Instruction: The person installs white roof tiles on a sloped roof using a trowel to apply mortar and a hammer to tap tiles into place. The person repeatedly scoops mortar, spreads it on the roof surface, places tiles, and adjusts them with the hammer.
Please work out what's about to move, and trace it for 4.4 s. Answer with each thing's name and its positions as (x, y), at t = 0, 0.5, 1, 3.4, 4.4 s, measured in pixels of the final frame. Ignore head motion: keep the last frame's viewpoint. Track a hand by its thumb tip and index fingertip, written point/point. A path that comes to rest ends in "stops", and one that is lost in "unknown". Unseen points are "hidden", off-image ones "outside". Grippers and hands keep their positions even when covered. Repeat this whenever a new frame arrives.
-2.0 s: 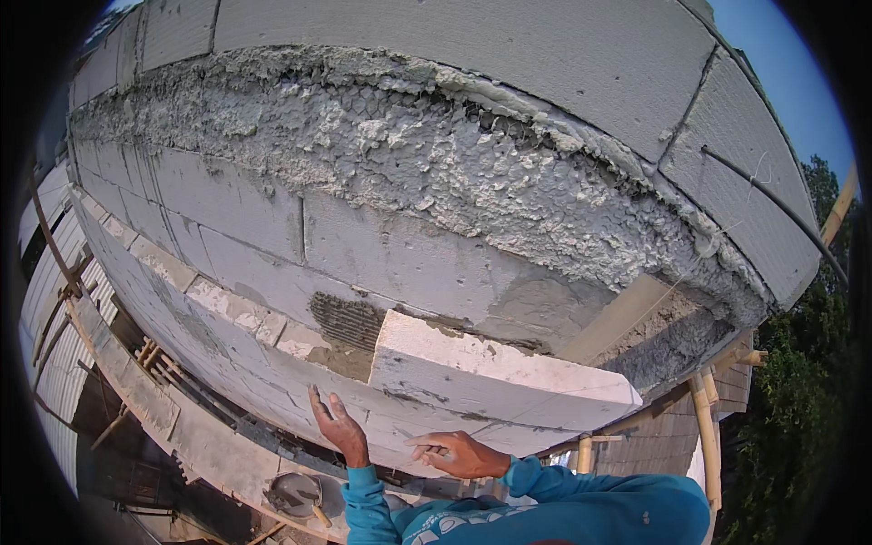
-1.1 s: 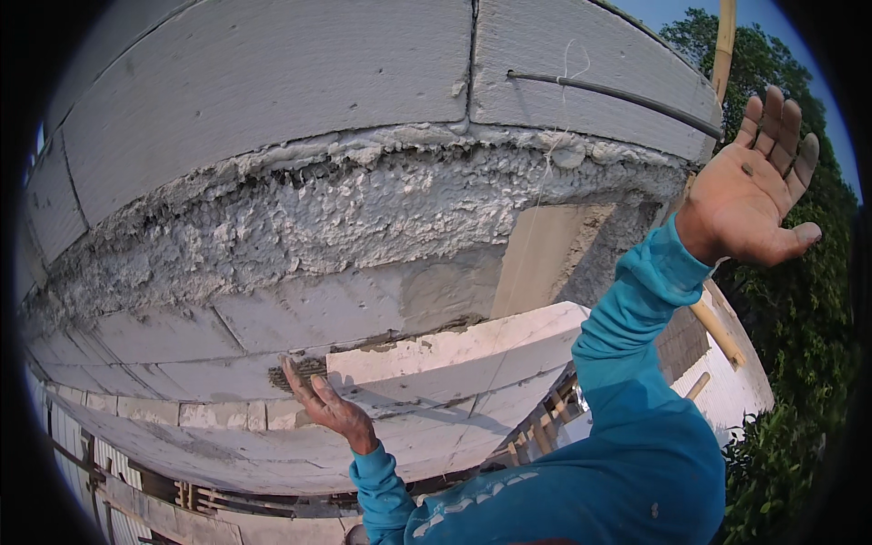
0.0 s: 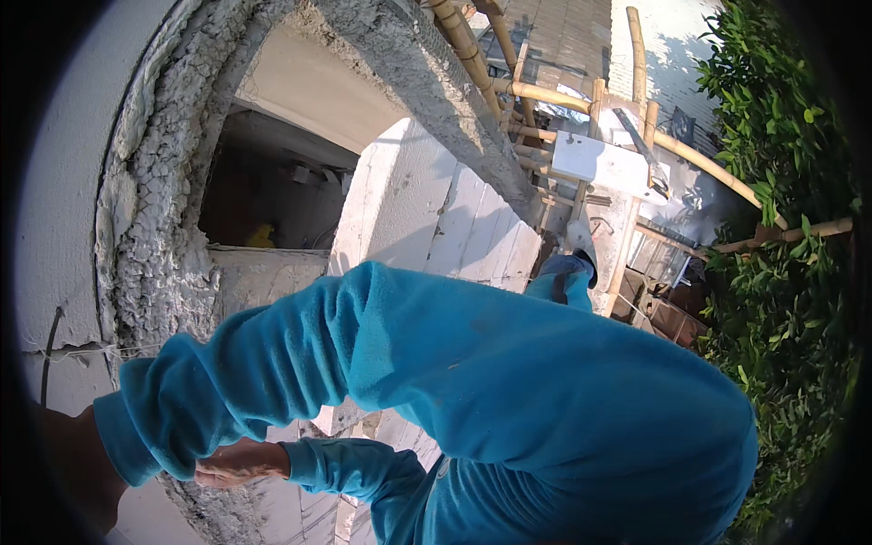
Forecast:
red-handled claw hammer: (597, 228) (597, 228) (597, 228) hidden (311, 334)
left hand: (209, 430)/(185, 413) (159, 382)/(143, 364) (144, 371)/(133, 351) unknown

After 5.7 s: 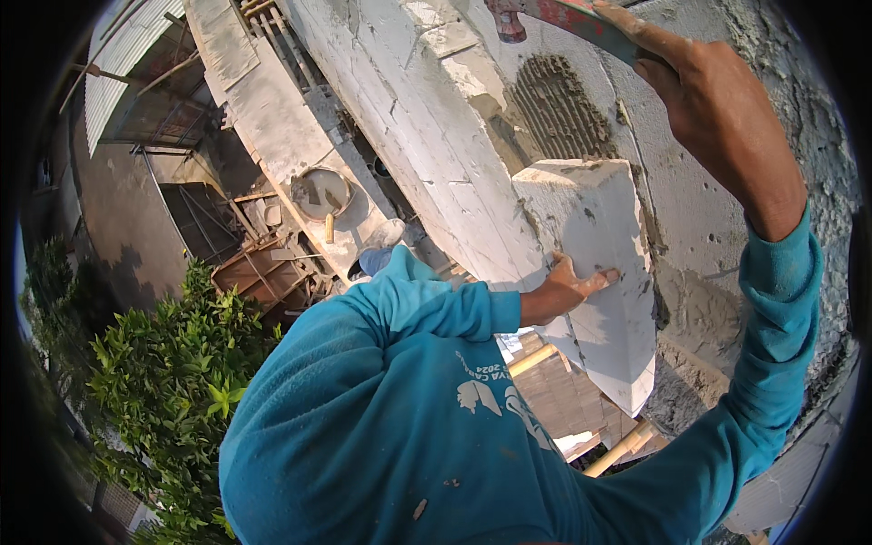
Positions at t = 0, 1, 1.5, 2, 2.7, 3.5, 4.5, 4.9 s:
red-handled claw hammer: (565, 16) (562, 48) (562, 103) (607, 93) (485, 298) (503, 271) (532, 275) (528, 277)
left hand: (611, 275)/(581, 267) (614, 274)/(587, 269) (603, 272)/(589, 283) (575, 246)/(557, 267) (594, 227)/(542, 221) (618, 256)/(556, 230) (617, 260)/(566, 246) (618, 281)/(565, 243)
right hand: (655, 82)/(630, 53) (649, 122)/(624, 79) (638, 134)/(607, 101) (618, 243)/(651, 174) (513, 314)/(525, 316) (493, 284)/(500, 289) (524, 292)/(532, 293) (525, 291)/(535, 293)

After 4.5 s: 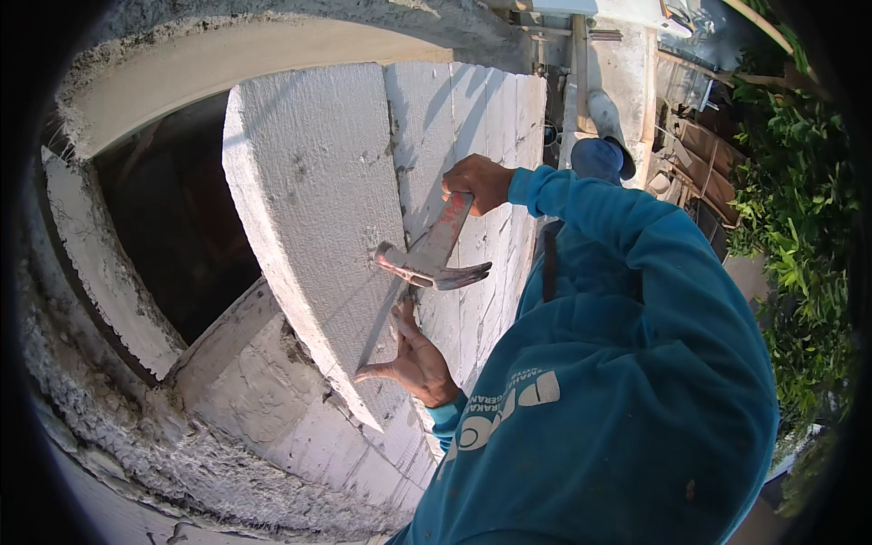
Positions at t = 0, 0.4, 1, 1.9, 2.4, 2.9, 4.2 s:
red-handled claw hammer: (440, 244) (446, 244) (480, 255) (655, 124) (672, 124) (668, 128) (508, 191)
left hand: (356, 364)/(395, 305) (357, 367)/(396, 306) (359, 378)/(398, 313) (370, 389)/(409, 329) (382, 397)/(416, 346) (403, 392)/(409, 360) (397, 363)/(431, 312)
right hand: (458, 206)/(449, 195) (457, 209)/(446, 198) (491, 213)/(477, 202) (679, 149)/(686, 146) (692, 148)/(699, 150) (689, 151)/(694, 151) (527, 166)/(514, 156)

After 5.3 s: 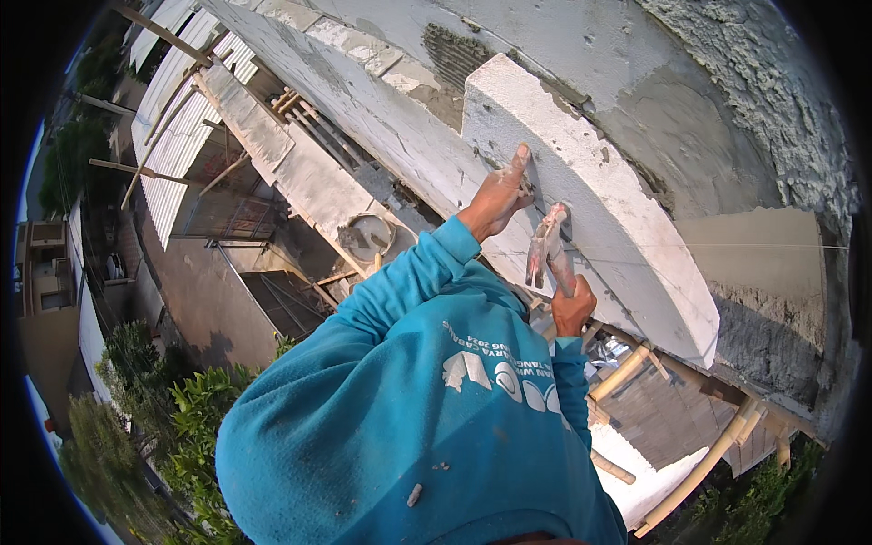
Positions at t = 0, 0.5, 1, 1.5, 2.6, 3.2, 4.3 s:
red-handled claw hammer: (556, 256) (553, 265) (534, 291) (572, 260) (565, 266) (566, 257) (547, 250)
left hand: (521, 148)/(526, 170) (518, 150)/(533, 174) (517, 153)/(487, 167) (529, 127)/(471, 92) (524, 122)/(465, 99) (524, 126)/(463, 101) (534, 130)/(467, 102)
right hand: (562, 285)/(567, 286) (567, 297)/(578, 291) (560, 327)/(590, 311) (596, 321)/(621, 297) (597, 315)/(624, 294) (600, 305)/(628, 289) (579, 294)/(605, 280)

